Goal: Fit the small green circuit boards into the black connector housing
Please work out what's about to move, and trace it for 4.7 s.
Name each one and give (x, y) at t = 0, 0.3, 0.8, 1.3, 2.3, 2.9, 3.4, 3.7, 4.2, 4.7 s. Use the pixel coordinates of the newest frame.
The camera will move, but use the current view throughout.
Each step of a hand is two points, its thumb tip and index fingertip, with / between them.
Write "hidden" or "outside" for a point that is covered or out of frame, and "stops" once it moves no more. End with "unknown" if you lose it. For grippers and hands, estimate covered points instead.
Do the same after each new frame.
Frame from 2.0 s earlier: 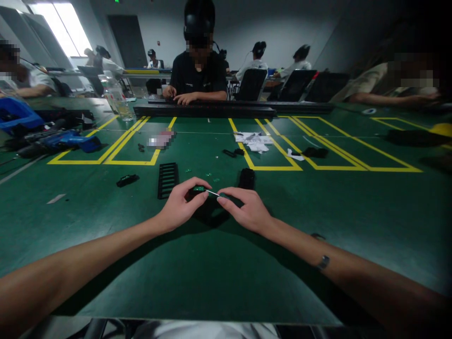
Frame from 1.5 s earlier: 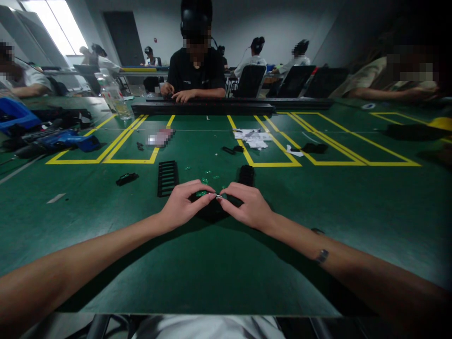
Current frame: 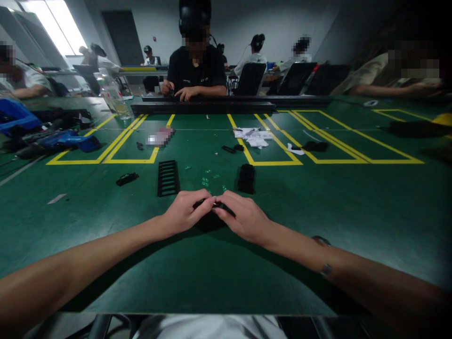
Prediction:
small dark-handled screwdriver: (224, 206) (226, 204) (254, 168) (264, 164) (269, 169) stops
left hand: (214, 202)/(211, 208) (214, 201)/(213, 204) (218, 209)/(213, 203) (215, 205)/(217, 195) (215, 210)/(219, 203) (214, 210)/(219, 202) (216, 209)/(220, 202) (216, 208)/(217, 197) (216, 208)/(218, 205) (216, 208)/(215, 207)
right hand: (216, 210)/(215, 206) (218, 206)/(216, 204) (246, 171)/(246, 162) (261, 166)/(259, 158) (214, 207)/(216, 203) (212, 208)/(216, 208) (215, 204)/(219, 205) stops

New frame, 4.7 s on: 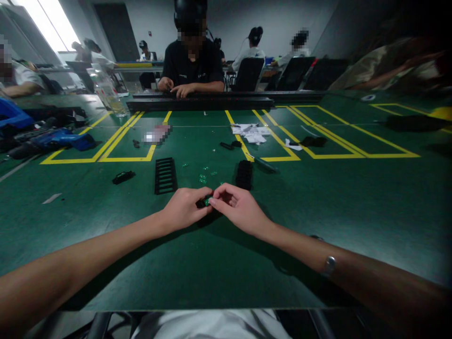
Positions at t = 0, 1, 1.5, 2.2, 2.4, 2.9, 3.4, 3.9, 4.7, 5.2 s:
black connector housing with green circuit boards: (205, 202) (205, 201) (205, 201) (204, 201) (205, 201) (206, 199) (213, 195) stops
left hand: (213, 205)/(211, 203) (212, 205)/(212, 203) (213, 206)/(214, 202) (212, 206)/(215, 200) (212, 205)/(216, 197) (213, 205)/(219, 189) (211, 194)/(220, 188) stops

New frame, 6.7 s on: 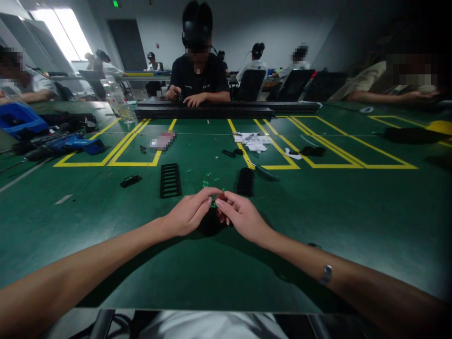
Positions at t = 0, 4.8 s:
left hand: (211, 202)/(222, 193) (204, 335)/(214, 311)

